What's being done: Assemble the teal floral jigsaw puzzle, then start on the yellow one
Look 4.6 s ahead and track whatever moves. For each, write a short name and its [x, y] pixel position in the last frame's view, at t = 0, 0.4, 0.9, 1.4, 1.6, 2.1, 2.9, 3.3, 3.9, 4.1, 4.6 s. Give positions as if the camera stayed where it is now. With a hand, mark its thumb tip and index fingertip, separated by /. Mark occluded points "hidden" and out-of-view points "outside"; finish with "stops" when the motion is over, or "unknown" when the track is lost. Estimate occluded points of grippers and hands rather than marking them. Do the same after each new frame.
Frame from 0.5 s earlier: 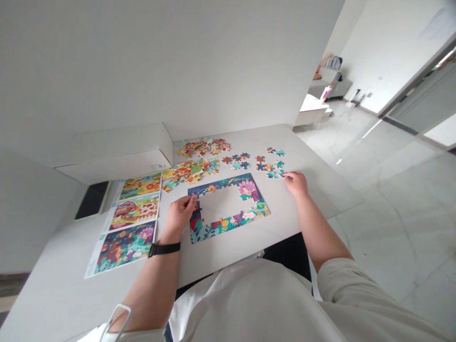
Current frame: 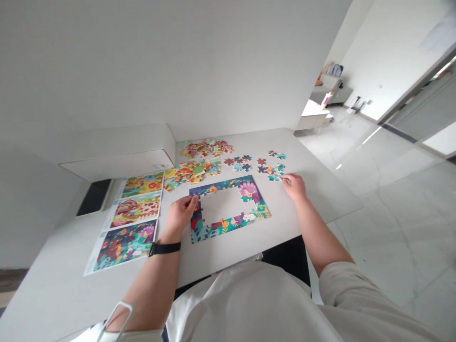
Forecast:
orange and yellow floral puzzle piece: [271, 170] [271, 170] [271, 170] [271, 170] [271, 170] [271, 170] [273, 169] [272, 168] [220, 208] [218, 212] [218, 212]
left hand: [197, 197]/[193, 209] [195, 197]/[191, 210] [198, 197]/[193, 210] [197, 196]/[193, 208] [197, 195]/[194, 208] [196, 195]/[194, 208] [198, 195]/[194, 208] [197, 197]/[195, 209] [215, 202]/[212, 202] [218, 208]/[216, 207] [216, 207]/[216, 206]
right hand: [285, 180]/[280, 178] [268, 179]/[263, 179] [260, 174]/[258, 174] [267, 167]/[265, 161] [272, 166]/[269, 159] [265, 165]/[265, 162] [272, 175]/[273, 172] [271, 171]/[272, 165] [221, 202]/[224, 198] [223, 206]/[223, 201] [224, 206]/[224, 201]

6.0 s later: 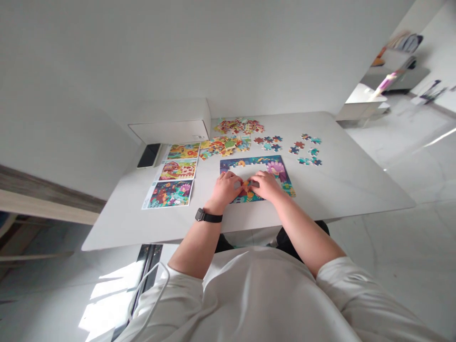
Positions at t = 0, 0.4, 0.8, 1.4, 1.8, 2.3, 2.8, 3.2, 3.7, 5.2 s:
teal leaf-patterned puzzle piece: [314, 152] [314, 152] [314, 152] [314, 152] [314, 152] [314, 152] [314, 152] [315, 150] [313, 148] [261, 168]
left hand: [242, 187]/[242, 183] [243, 184]/[244, 181] [244, 187]/[243, 184] [235, 164]/[235, 165] [226, 159]/[223, 171] [227, 158]/[226, 171] [227, 158]/[227, 169] [227, 157]/[226, 169] [227, 157]/[227, 169] [245, 176]/[245, 171]
right hand: [250, 187]/[248, 182] [251, 183]/[249, 182] [251, 182]/[248, 183] [247, 184]/[246, 185] [247, 182]/[246, 184] [310, 153]/[308, 149] [318, 155]/[320, 152] [311, 156]/[313, 150] [310, 147]/[314, 145] [260, 168]/[264, 166]

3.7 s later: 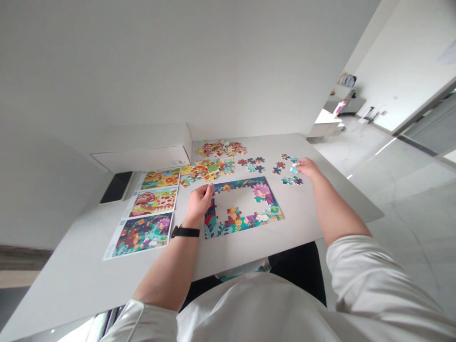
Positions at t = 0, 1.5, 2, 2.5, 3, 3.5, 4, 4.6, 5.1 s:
teal leaf-patterned puzzle piece: [294, 169] [248, 194] [243, 208] [242, 211] stops
left hand: [212, 184]/[212, 197] [232, 203]/[232, 197] [236, 209]/[238, 204] [236, 210]/[238, 207] [238, 214]/[242, 213] [239, 220]/[243, 219] [239, 221]/[242, 221] [239, 222]/[243, 221] [225, 193]/[216, 206]
right hand: [290, 167]/[293, 165] [247, 193]/[250, 190] [244, 209]/[247, 204] [244, 211]/[247, 207] [246, 211]/[245, 207] [246, 213]/[245, 209] [246, 214]/[244, 210] [247, 213]/[245, 211] [243, 198]/[242, 200]

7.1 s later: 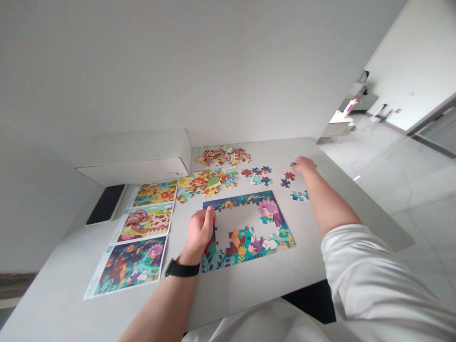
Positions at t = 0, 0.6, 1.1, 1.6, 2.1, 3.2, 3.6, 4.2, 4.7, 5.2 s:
navy puzzle piece with orange and teal pattern: [294, 165] [277, 166] [238, 200] [232, 203] [233, 206] [245, 208] stops
left hand: [212, 207]/[213, 226] [217, 207]/[220, 218] [235, 214]/[228, 207] [232, 212]/[224, 207] [234, 214]/[227, 207] [243, 229]/[244, 209] [244, 231]/[245, 214] [244, 232]/[245, 214] [244, 230]/[244, 213] [246, 224]/[245, 214]
right hand: [292, 169]/[294, 163] [278, 169]/[279, 172] [242, 203]/[245, 203] [239, 206]/[240, 200] [240, 212]/[234, 208] [249, 210]/[243, 208] [248, 210]/[242, 209] [248, 211]/[239, 211] [247, 211]/[239, 212] [251, 211]/[245, 214]

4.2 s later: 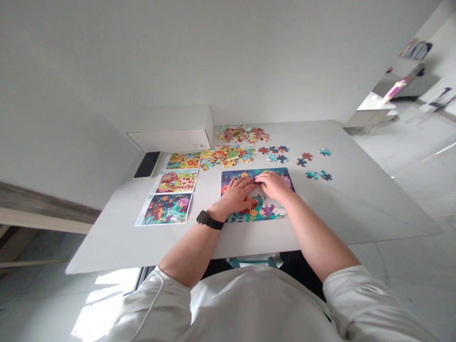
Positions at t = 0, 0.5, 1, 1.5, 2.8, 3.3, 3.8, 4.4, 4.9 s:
dark blue and rust-red puzzle piece: [283, 149] [283, 149] [283, 149] [283, 149] [283, 149] [283, 147] [268, 152] [243, 177] [246, 179]
left hand: [255, 200]/[258, 186] [256, 199]/[257, 185] [258, 194]/[258, 186] [256, 194]/[256, 187] [269, 150]/[266, 149] [280, 151]/[277, 147] [270, 151]/[264, 149] [239, 175]/[234, 175] [241, 178]/[238, 175]
right hand: [261, 184]/[252, 184] [260, 183]/[252, 184] [263, 183]/[258, 186] [262, 184]/[258, 187] [307, 150]/[303, 151] [309, 149]/[307, 151] [290, 153]/[287, 151] [251, 184]/[248, 179] [252, 185]/[247, 179]

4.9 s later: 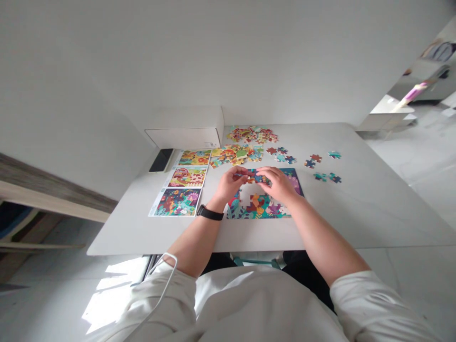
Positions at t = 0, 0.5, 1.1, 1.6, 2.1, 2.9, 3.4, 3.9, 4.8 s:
dark blue and rust-red puzzle piece: [254, 177] [255, 176] [255, 181] [255, 189] stops
left hand: [249, 176]/[246, 173] [249, 184]/[252, 175] [251, 189]/[253, 183] [251, 193]/[253, 190] [252, 193]/[254, 190] [250, 192]/[254, 192] [248, 192]/[253, 193] [239, 178]/[243, 177] [253, 192]/[252, 189]
right hand: [260, 183]/[255, 177] [261, 183]/[256, 177] [260, 188]/[255, 184] [261, 194]/[256, 190] [261, 193]/[256, 190] [261, 193]/[256, 193] [262, 193]/[257, 195] [266, 188]/[260, 189] [262, 195]/[261, 198]

